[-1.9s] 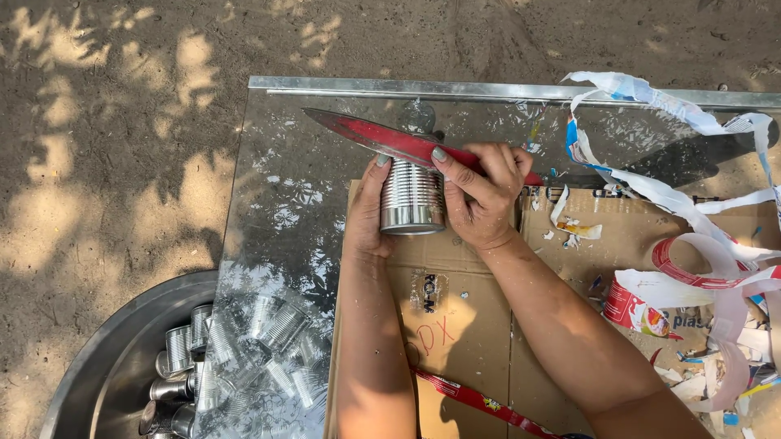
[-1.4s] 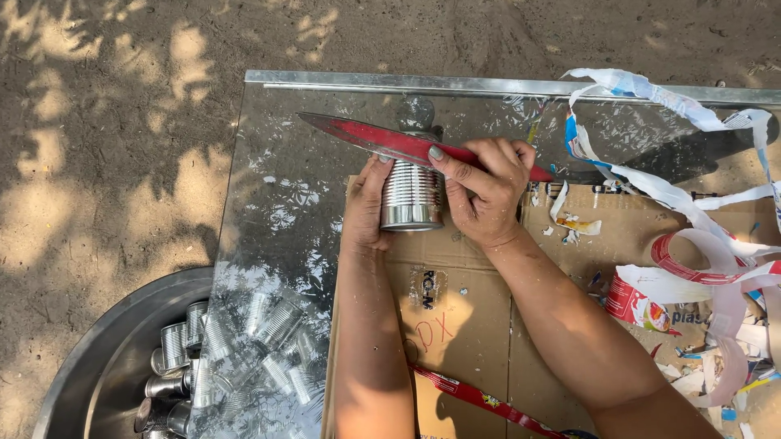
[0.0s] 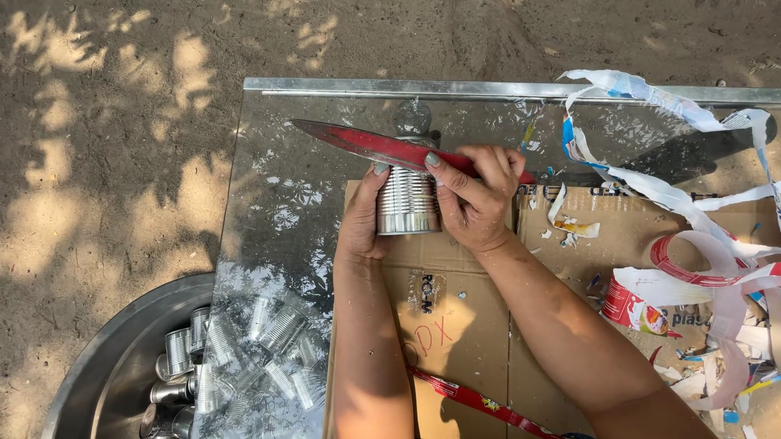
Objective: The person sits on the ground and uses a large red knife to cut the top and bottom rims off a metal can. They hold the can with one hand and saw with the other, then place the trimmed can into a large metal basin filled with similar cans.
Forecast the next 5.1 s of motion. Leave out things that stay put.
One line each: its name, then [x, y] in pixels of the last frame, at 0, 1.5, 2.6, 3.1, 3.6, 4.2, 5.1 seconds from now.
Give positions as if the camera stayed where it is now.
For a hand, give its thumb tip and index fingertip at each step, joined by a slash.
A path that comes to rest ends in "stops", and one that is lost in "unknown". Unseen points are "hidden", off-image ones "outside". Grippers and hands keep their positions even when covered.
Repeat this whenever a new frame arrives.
right hand: [437, 174]/[421, 160] [438, 169]/[419, 157] [443, 164]/[423, 150] [446, 171]/[423, 159] [445, 172]/[421, 158] [441, 178]/[417, 164] [432, 192]/[408, 171]

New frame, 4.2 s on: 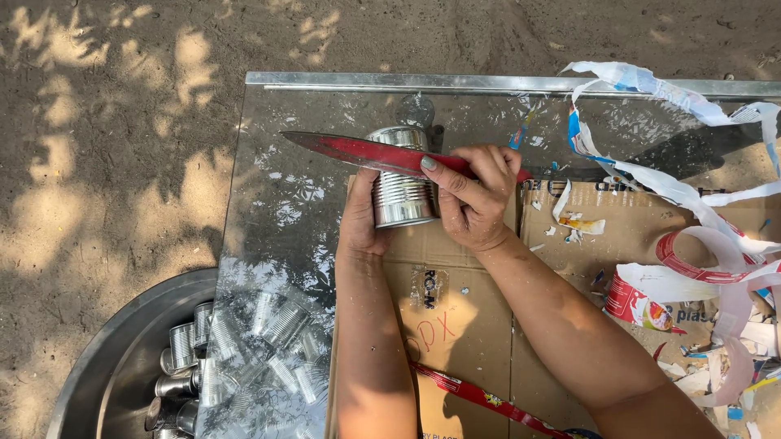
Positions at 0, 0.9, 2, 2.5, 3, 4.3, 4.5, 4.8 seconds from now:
large red knife: [400, 160] [392, 161] [400, 161] [397, 158] [401, 157] [421, 137] [404, 151] [400, 155]
right hand: [441, 176]/[416, 162] [432, 191]/[407, 170] [441, 186]/[415, 164] [442, 187]/[412, 167] [443, 184]/[418, 161] [456, 174]/[439, 145] [444, 181]/[421, 156] [442, 183]/[417, 156]

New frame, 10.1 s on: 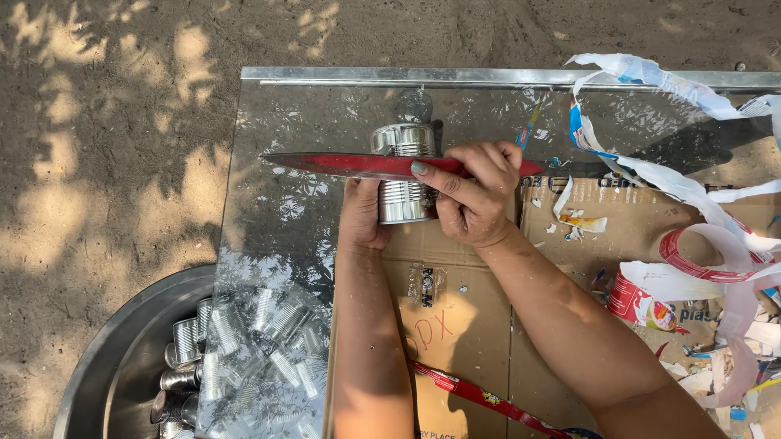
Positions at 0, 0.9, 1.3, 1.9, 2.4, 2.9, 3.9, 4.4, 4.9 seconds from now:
ribbed silver tin can: [405, 174] [396, 173] [400, 172] [372, 170] [392, 164] [400, 170] [406, 202] [404, 197] [403, 195]
large red knife: [393, 167] [396, 153] [405, 145] [433, 140] [436, 154] [436, 154] [464, 88] [399, 147] [403, 151]
left hand: [382, 166]/[384, 165] [367, 162]/[382, 158] [377, 163]/[379, 140] [340, 159]/[346, 136] [375, 170]/[358, 129] [383, 169]/[370, 126] [380, 173]/[400, 172] [376, 165]/[396, 168] [372, 159]/[393, 159]
right hand: [444, 182]/[410, 171] [447, 174]/[415, 156] [452, 171]/[423, 150] [438, 163]/[417, 142] [397, 184]/[406, 127] [444, 136]/[432, 125] [492, 113]/[511, 108] [442, 152]/[425, 130] [444, 149]/[422, 131]

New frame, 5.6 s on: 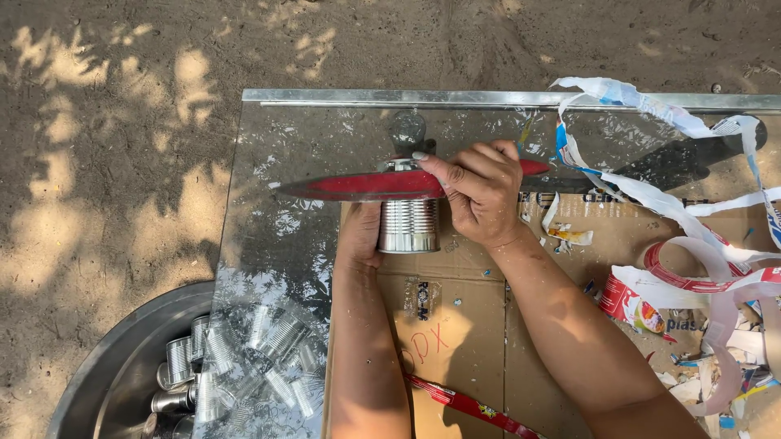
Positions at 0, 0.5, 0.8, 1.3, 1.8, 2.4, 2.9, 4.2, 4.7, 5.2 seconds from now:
ribbed silver tin can: [409, 207] [382, 192] [388, 192] [394, 192] [392, 188] [420, 180] [433, 170] [436, 169] [433, 173] [415, 168]
large red knife: [405, 184] [395, 175] [391, 161] [393, 179] [424, 189] [433, 153] [440, 154] [447, 153] [459, 143] [455, 154]
left hand: [379, 182]/[389, 183] [343, 169]/[376, 169] [352, 168]/[375, 169] [363, 183]/[373, 180] [366, 175]/[376, 166] [396, 166]/[398, 138] [416, 149]/[415, 137] [417, 146]/[418, 145] [416, 159]/[404, 140] [386, 157]/[395, 144]
right hand: [443, 170]/[417, 159] [439, 171]/[420, 152] [435, 162]/[403, 138] [420, 194]/[390, 190] [442, 200]/[415, 194] [457, 177]/[437, 160] [472, 167]/[448, 162] [475, 166]/[449, 163] [492, 155]/[459, 151] [487, 169]/[460, 162]

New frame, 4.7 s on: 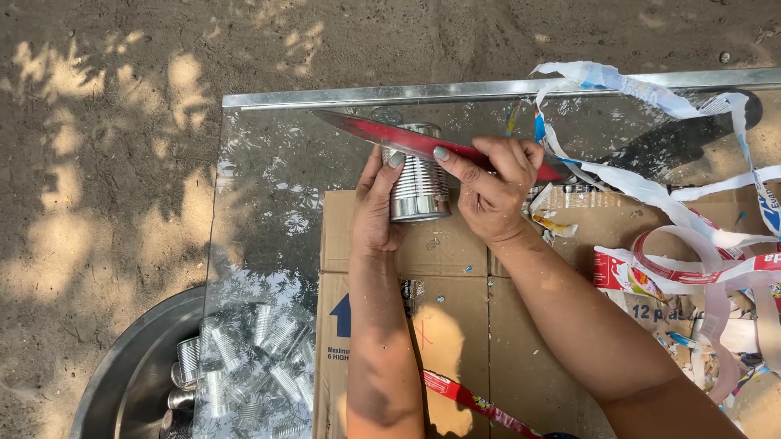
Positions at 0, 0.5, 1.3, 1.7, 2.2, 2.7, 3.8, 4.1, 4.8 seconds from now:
ribbed silver tin can: [416, 173] [396, 169] stops
large red knife: [431, 148] [427, 159] [399, 178] [399, 180] [401, 175] [401, 174] [401, 186] stops
left hand: [396, 161]/[387, 140] [366, 161]/[376, 147] [361, 173]/[381, 165] [362, 174]/[378, 164] [365, 171]/[377, 163] [366, 164]/[377, 155] [370, 159]/[374, 138] [372, 167]/[363, 137] [363, 163]/[359, 137]
right hand: [466, 157]/[432, 155] [461, 172]/[434, 166] [399, 216]/[409, 181] [401, 218]/[408, 184] [400, 219]/[407, 178] [398, 219]/[406, 176] [402, 214]/[403, 187] [398, 219]/[404, 180] [398, 219]/[402, 183]

